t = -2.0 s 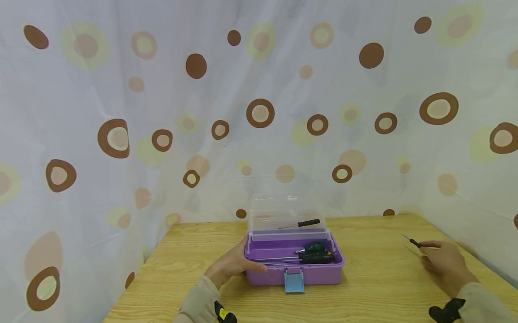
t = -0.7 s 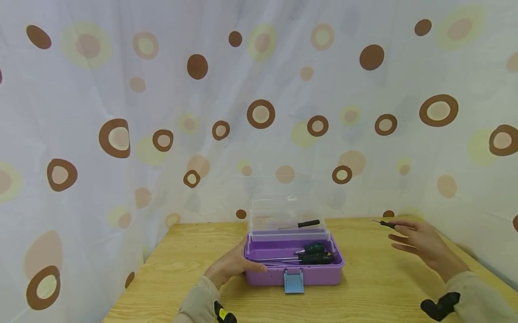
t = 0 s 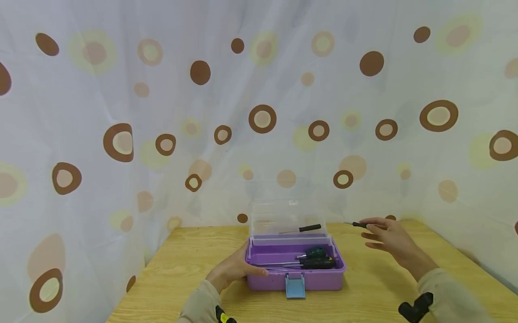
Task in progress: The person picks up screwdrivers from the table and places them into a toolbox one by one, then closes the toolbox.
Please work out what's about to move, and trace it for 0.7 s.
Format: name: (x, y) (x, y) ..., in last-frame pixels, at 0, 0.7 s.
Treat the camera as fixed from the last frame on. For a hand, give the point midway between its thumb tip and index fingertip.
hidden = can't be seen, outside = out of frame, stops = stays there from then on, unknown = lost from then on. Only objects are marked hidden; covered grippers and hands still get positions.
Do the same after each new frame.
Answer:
small black-handled screwdriver: (357, 224) (334, 223)
right hand: (364, 221) (343, 221)

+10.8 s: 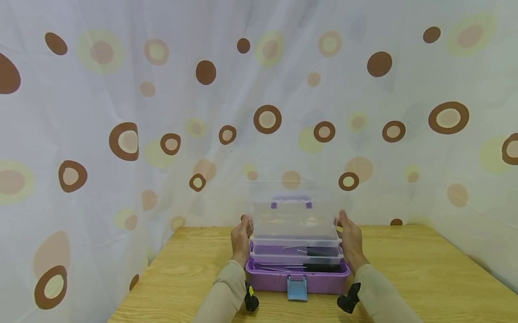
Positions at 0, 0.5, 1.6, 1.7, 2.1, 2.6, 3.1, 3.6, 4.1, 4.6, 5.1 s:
left hand: (255, 214) (253, 221) (255, 223) (255, 224) (257, 229) (257, 237) (257, 243) (256, 247) stops
right hand: (343, 212) (343, 213) (344, 220) (344, 221) (342, 228) (343, 238) (343, 244) (344, 251) stops

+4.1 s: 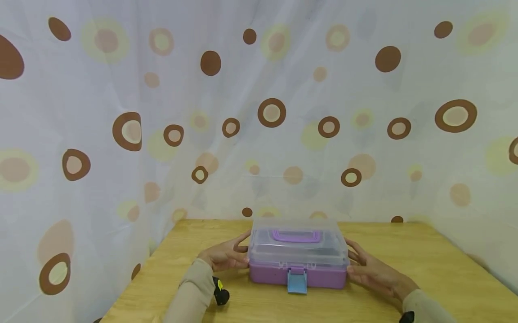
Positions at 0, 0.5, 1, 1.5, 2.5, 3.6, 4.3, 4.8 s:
left hand: (258, 241) (257, 241) (257, 242) (262, 232) (299, 244) (299, 263) (300, 260) (299, 255)
right hand: (346, 247) (347, 246) (346, 247) (353, 263) (317, 291) (311, 292) (310, 288) (308, 282)

